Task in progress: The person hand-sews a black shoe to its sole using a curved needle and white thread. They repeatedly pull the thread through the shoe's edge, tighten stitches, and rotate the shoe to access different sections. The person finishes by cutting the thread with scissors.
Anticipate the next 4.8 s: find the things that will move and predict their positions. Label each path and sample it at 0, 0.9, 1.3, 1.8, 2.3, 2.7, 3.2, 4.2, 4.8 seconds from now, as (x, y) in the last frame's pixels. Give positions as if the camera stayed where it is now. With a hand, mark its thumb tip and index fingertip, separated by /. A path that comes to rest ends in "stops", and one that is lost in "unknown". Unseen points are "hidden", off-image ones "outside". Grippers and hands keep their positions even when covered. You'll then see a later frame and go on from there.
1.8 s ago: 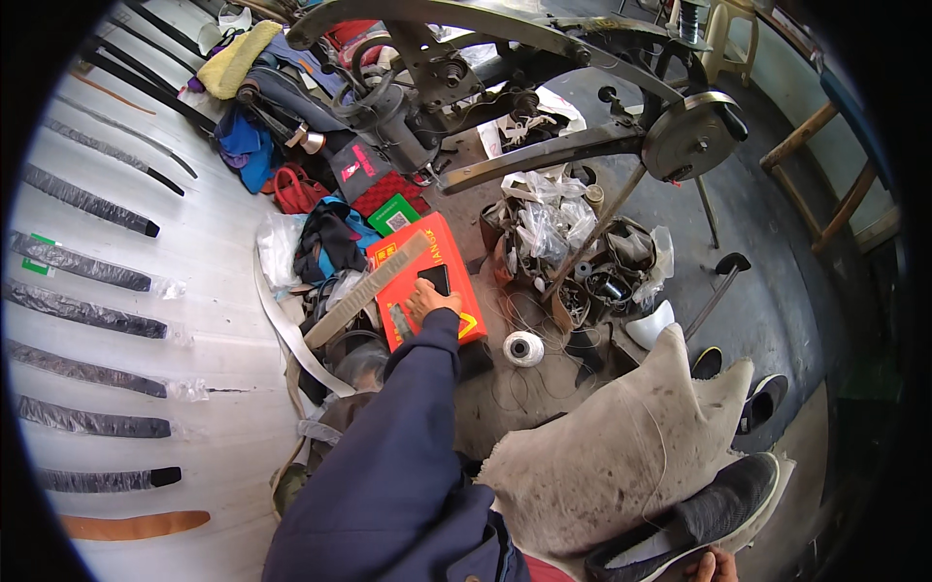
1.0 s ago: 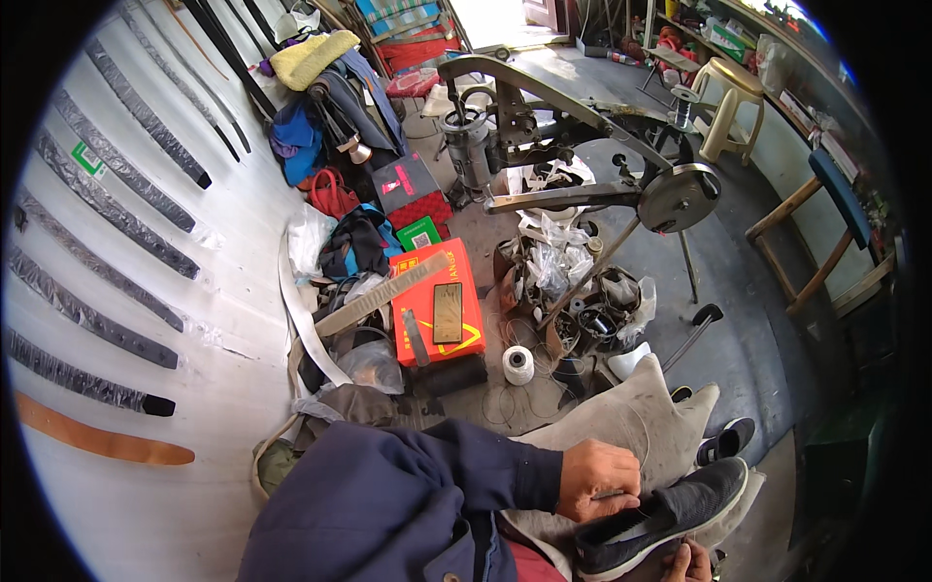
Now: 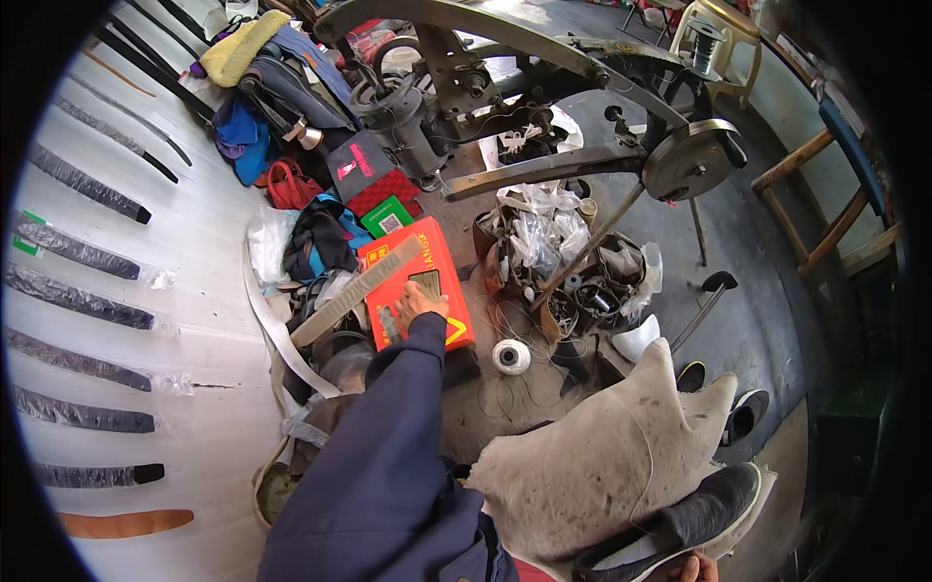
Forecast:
hooked sewing needle (awl): hidden hidden (683, 553) (678, 551) (681, 553) (685, 551) (675, 544) (686, 550) (688, 580)
white stitching thread: (647, 454) (647, 454) (635, 516) (633, 520) (629, 464) (629, 464) (629, 464) (687, 538) (681, 526)
left hand: (444, 299)/(415, 288) (451, 301)/(430, 283) (621, 520)/(650, 519) (636, 554)/(628, 552) (658, 556)/(674, 528) (685, 566)/(713, 529) (680, 556)/(699, 538) (678, 536)/(696, 517) (673, 550)/(693, 522)
right hand: (689, 559)/(688, 552) (682, 558)/(680, 554) (683, 559)/(681, 554) (673, 561)/(678, 551) (673, 560)/(680, 549) (683, 557)/(689, 552) (672, 544)/(683, 553) (686, 571)/(691, 542) (676, 576)/outside

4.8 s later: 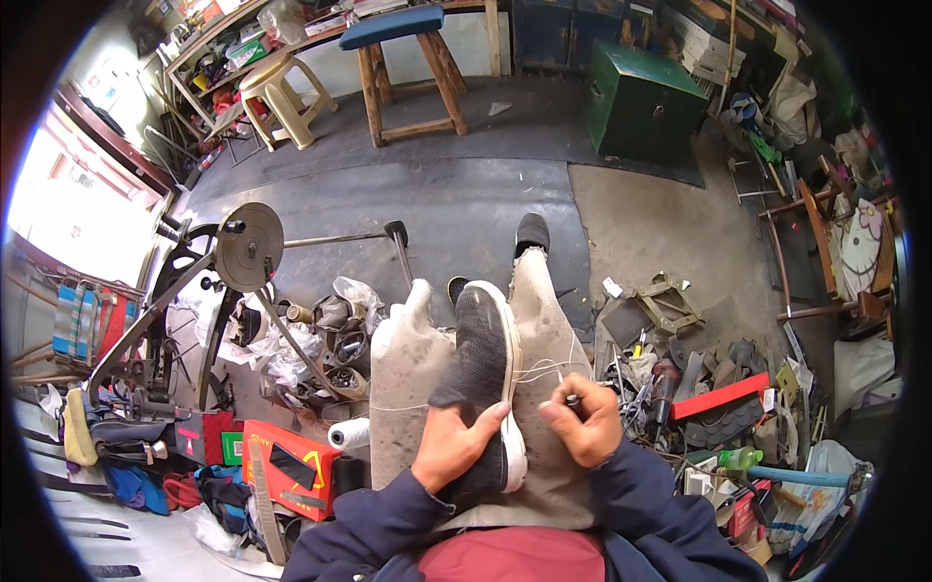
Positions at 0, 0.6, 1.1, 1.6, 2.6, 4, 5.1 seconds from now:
hooked sewing needle (awl): (566, 391) (590, 411) (522, 391) (531, 391) (525, 390) (516, 381) (492, 383)
white stitching thread: (539, 370) (540, 396) (534, 369) (531, 368) (523, 368) (517, 362) (524, 358)
left hand: (505, 403)/(497, 370) (512, 394)/(503, 379) (442, 427)/(419, 452) (299, 427)/(315, 423) (505, 401)/(504, 393) (405, 441)/(412, 425) (408, 453)/(416, 484)
right hand: (543, 408)/(558, 412) (599, 400)/(590, 438) (504, 419)/(532, 400) (510, 411)/(538, 391) (539, 406)/(533, 393) (495, 399)/(530, 376) (487, 394)/(512, 395)

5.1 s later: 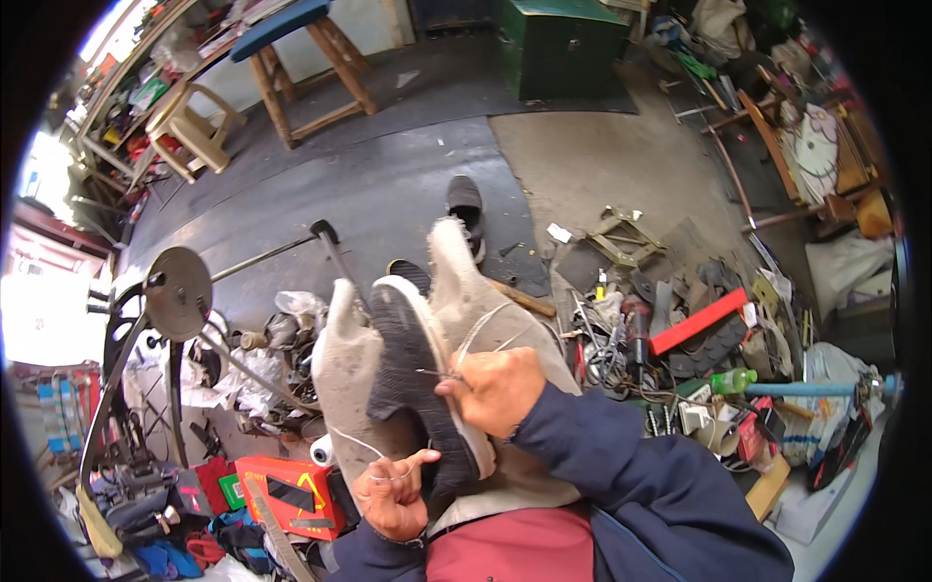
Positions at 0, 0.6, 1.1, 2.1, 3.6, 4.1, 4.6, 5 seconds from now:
hooked sewing needle (awl): (441, 374) (442, 373) (452, 379) (505, 386) (522, 364) (478, 413) (472, 410) (469, 400)
white stitching thread: (478, 332) (473, 328) (485, 329) (506, 338) (484, 362) (501, 375) stops
left hand: (371, 471)/(392, 497) (263, 480)/(276, 463) (380, 473)/(366, 455) (437, 454)/(410, 429) (461, 407)/(453, 399) (437, 408)/(431, 371) (436, 404)/(434, 377) (442, 401)/(447, 384)
right hand: (439, 386)/(467, 380) (441, 388)/(469, 380) (457, 391)/(472, 380) (501, 392)/(508, 385) (507, 369)/(502, 347) (497, 430)/(472, 396) (492, 426)/(467, 396) (491, 416)/(465, 392)

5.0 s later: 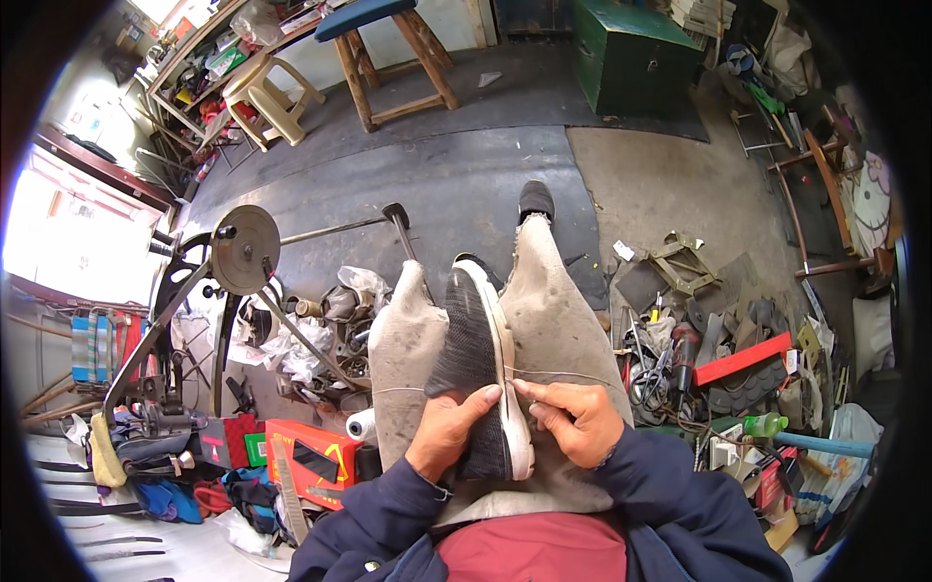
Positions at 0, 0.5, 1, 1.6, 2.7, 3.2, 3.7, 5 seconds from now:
black slip-on shoe with white sole: (478, 367) (499, 364) (514, 329) (505, 328) (502, 348) (517, 322) (510, 328) (486, 351)
hooked sewing needle (awl): (520, 393) (535, 378) hidden hidden hidden hidden hidden hidden
white stitching thread: (556, 372) (556, 372) (556, 372) (556, 372) (408, 405) (422, 384) (424, 385) (404, 417)
left hand: (494, 390)/(500, 375) (524, 390)/(525, 373) (537, 377)/(531, 368) (525, 377)/(524, 338) (486, 382)/(496, 388) (519, 362)/(527, 338) (515, 375)/(521, 348) (511, 398)/(512, 377)
right hand: (537, 412)/(518, 384) (553, 390)/(539, 379) (548, 375)/(537, 366) (545, 367)/(536, 363) (547, 366)/(539, 360) (548, 366)/(542, 362) (544, 370)/(543, 365) (600, 368)/(594, 346)

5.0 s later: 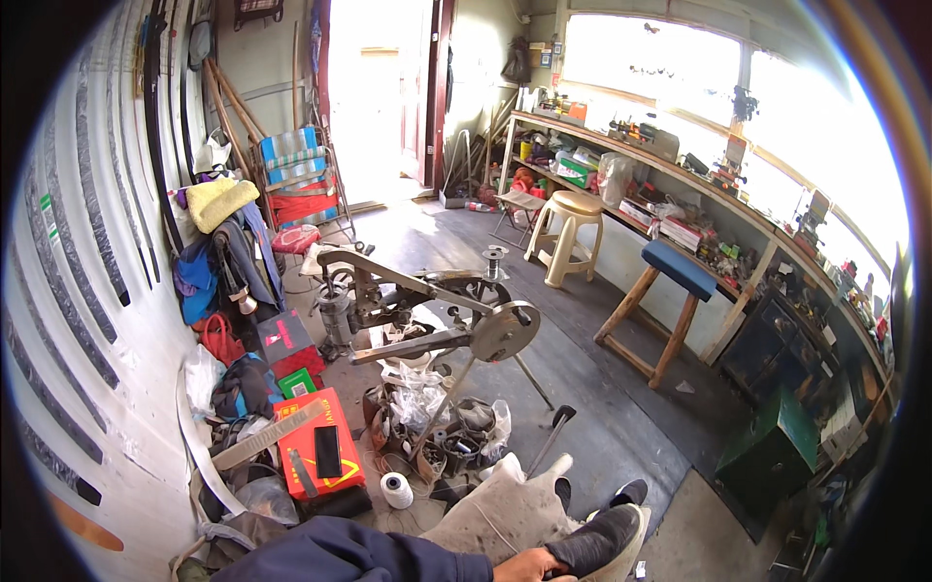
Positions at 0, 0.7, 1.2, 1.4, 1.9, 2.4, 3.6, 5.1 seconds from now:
black slip-on shoe with white sole: (588, 546) (578, 547) (576, 547) (569, 552) (571, 551) (557, 555) (565, 543) (568, 543)
white stitching thread: (498, 531) (601, 581) outside outside outside (583, 574) (582, 568) (502, 521)
left hand: (575, 577)/(579, 568) (568, 571)/(572, 559) (576, 580)/(575, 549) outside/(574, 555) (578, 576)/(582, 549) (538, 546)/(516, 550) (580, 564)/(577, 559) (573, 558)/(575, 555)
right hand: outside outside outside outside outside (551, 580)/outside outside (561, 569)/(563, 572)

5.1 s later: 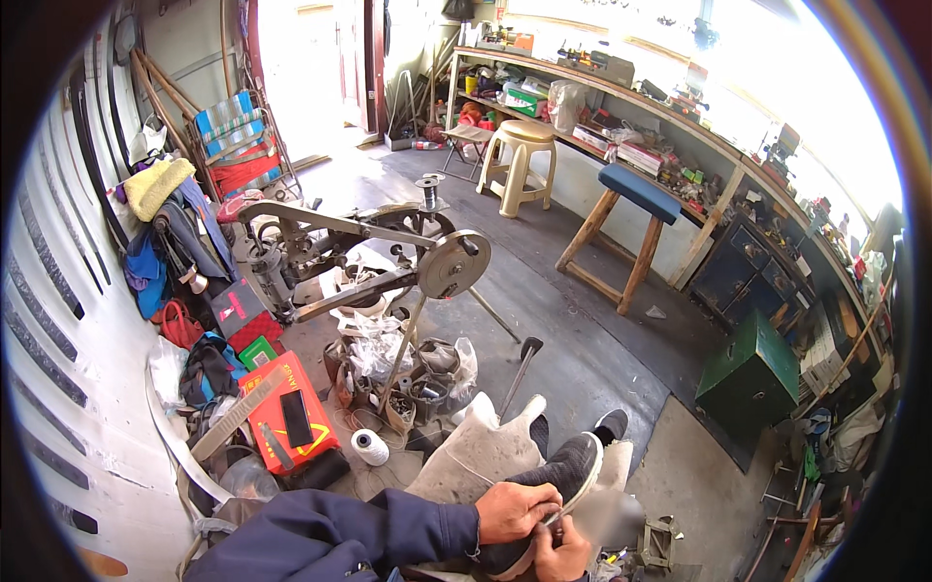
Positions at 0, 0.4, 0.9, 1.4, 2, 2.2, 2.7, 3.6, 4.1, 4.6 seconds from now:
black slip-on shoe with white sole: (548, 489) (538, 504) stops
hooked sewing needle (awl): (555, 524) (556, 529) (555, 530) (553, 531) (599, 537) (624, 537) (550, 538) (542, 535) (544, 534) (555, 532)
white stitching thread: (473, 471) (481, 471) (472, 479) (491, 478) (569, 529) (584, 527) stops
left hand: (554, 505)/(557, 501) (456, 411)/(469, 425) (410, 401)/(419, 415) (476, 484)/(477, 464) (560, 528)/(559, 490) (555, 526)/(556, 490) (548, 524)/(548, 495) (537, 524)/(537, 513) (537, 522)/(527, 525) (552, 530)/(530, 532)
right hand: (543, 519)/(547, 521) (531, 521)/(544, 533) (532, 526)/(546, 538) (536, 521)/(547, 534) (588, 523)/(582, 535) (618, 531)/(619, 527) (548, 554)/(553, 531) (539, 559)/(549, 531) (542, 555)/(550, 528) (562, 548)/(555, 531)

